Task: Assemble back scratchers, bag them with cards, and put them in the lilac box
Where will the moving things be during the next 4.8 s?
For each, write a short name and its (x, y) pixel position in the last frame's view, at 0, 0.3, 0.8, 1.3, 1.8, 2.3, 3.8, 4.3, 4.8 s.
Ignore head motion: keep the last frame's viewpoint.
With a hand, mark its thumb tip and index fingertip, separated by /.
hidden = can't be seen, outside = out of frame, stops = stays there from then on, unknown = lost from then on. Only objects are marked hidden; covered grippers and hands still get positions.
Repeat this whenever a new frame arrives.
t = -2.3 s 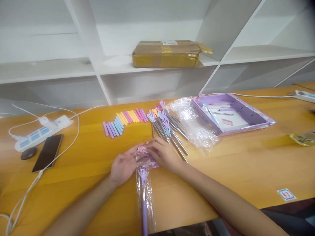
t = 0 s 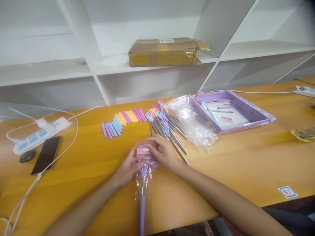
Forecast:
purple back scratcher in clear bag: (143, 191) (141, 191) (142, 192) (141, 194) (143, 196) (141, 182) (212, 114) (210, 114) (209, 113)
small pink card: (143, 153) (139, 152) (140, 154) (137, 156) (141, 156) (131, 145) (196, 94) stops
left hand: (143, 161)/(143, 144) (142, 160)/(146, 154) (143, 160)/(145, 151) (141, 156)/(144, 156) (143, 160)/(148, 154) (141, 161)/(138, 152) (138, 166)/(144, 159) stops
right hand: (148, 145)/(145, 143) (146, 155)/(143, 155) (147, 157)/(143, 159) (139, 158)/(142, 150) (143, 157)/(143, 155) (141, 189)/(142, 175) (210, 100)/(212, 101) (203, 105)/(206, 104) unknown

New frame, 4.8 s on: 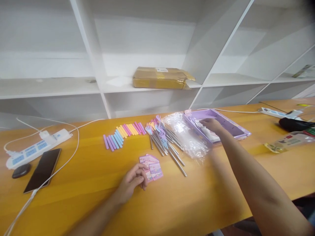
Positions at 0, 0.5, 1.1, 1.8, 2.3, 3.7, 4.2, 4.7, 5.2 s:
purple handle grip: (106, 142) (106, 142) (106, 142) (106, 142) (102, 144) (120, 141) (120, 142) (121, 133) (113, 130)
telescopic metal rod with purple claw: (169, 147) (169, 147) (171, 147) (173, 147) (173, 148) (186, 120) (171, 126) (177, 121) (165, 120)
left hand: (144, 176)/(148, 171) (145, 177)/(147, 175) (144, 177)/(145, 177) (137, 168)/(137, 170) (106, 144)/(103, 142) (105, 144)/(115, 140) (106, 142)/(119, 141) (113, 137)/(120, 132) (105, 132)/(110, 129)

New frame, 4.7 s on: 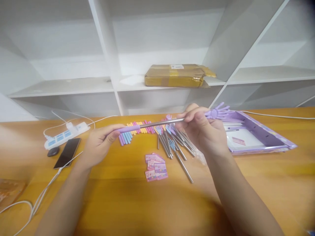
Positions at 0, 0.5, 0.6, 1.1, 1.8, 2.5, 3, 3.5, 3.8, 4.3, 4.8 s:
purple handle grip: (127, 129) (120, 125) (120, 125) (123, 127) (127, 130) (123, 128) (127, 132) (133, 137) stops
telescopic metal rod with purple claw: (176, 121) (168, 119) (168, 119) (168, 121) (165, 124) (154, 125) (162, 129) (166, 135) (162, 136) stops
left hand: (117, 131)/(125, 128) (111, 127)/(117, 125) (112, 128)/(119, 125) (114, 129)/(121, 127) (117, 131)/(124, 128) (114, 128)/(120, 127) (119, 132)/(126, 130) (123, 140)/(131, 135) (124, 140)/(132, 135) stops
right hand: (197, 113)/(188, 120) (189, 108)/(184, 111) (189, 109)/(183, 113) (188, 110)/(181, 116) (182, 113)/(174, 118) (163, 125)/(163, 119) (173, 129)/(170, 130) (173, 136)/(175, 139) (169, 137)/(171, 142) (166, 137)/(169, 145) (165, 138)/(168, 143)

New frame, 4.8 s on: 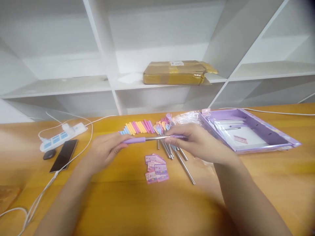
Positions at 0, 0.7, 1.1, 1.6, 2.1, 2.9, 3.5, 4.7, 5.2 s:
purple handle grip: (133, 140) (122, 142) hidden hidden hidden hidden hidden (58, 119) (81, 120)
telescopic metal rod with purple claw: (161, 138) (146, 139) (144, 139) (142, 138) (142, 134) (154, 115) (156, 108) (155, 107) (150, 109)
left hand: (124, 144)/(132, 138) (126, 143)/(128, 140) (122, 142)/(126, 140) (118, 141)/(125, 138) (117, 137)/(122, 137) (70, 121)/(74, 123) (75, 120)/(75, 120) (64, 118)/(63, 116) (80, 121)/(83, 119)
right hand: (166, 140)/(169, 145) (162, 134)/(154, 136) (158, 133)/(159, 139) (154, 141)/(153, 132) (166, 131)/(159, 131) (237, 105)/(228, 101) (235, 99)/(226, 96) (241, 100)/(244, 94) (220, 99)/(218, 102)

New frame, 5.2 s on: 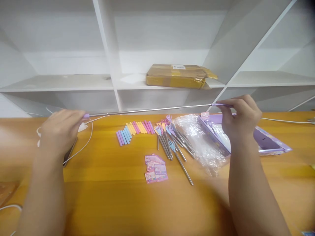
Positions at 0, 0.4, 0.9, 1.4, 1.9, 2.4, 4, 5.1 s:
purple handle grip: (84, 117) (111, 125) hidden hidden hidden (72, 114) (77, 118) (123, 135)
telescopic metal rod with purple claw: (154, 109) (158, 118) (148, 130) (146, 135) (154, 113) (163, 107) (157, 111) (151, 131)
left hand: (84, 118)/(86, 116) (108, 128)/(113, 124) (123, 136)/(129, 132) (127, 140)/(130, 137) (93, 122)/(97, 120) (78, 114)/(75, 114) (82, 117)/(79, 117) (123, 137)/(123, 135)
right hand: (220, 103)/(218, 105) (203, 110)/(198, 110) (168, 128)/(161, 128) (159, 134)/(155, 134) (207, 110)/(202, 112) (236, 100)/(237, 101) (232, 102)/(229, 101) (172, 129)/(166, 130)

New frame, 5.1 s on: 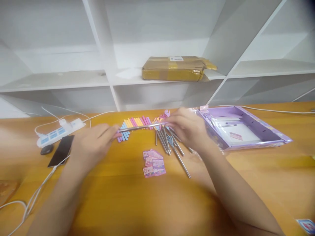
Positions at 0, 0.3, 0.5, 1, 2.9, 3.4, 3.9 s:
purple handle grip: (117, 132) hidden hidden hidden hidden (65, 112) hidden
telescopic metal rod with purple claw: (145, 127) (143, 131) (142, 132) (143, 134) (150, 101) (157, 100) (156, 104)
left hand: (117, 133)/(117, 131) (126, 135)/(124, 135) (126, 136)/(126, 134) (130, 138)/(129, 137) unknown
right hand: (166, 124)/(160, 125) (153, 130)/(149, 131) (152, 132)/(149, 131) (157, 132)/(151, 136) (250, 91)/(241, 87) (264, 89)/(247, 86) (251, 91)/(237, 93)

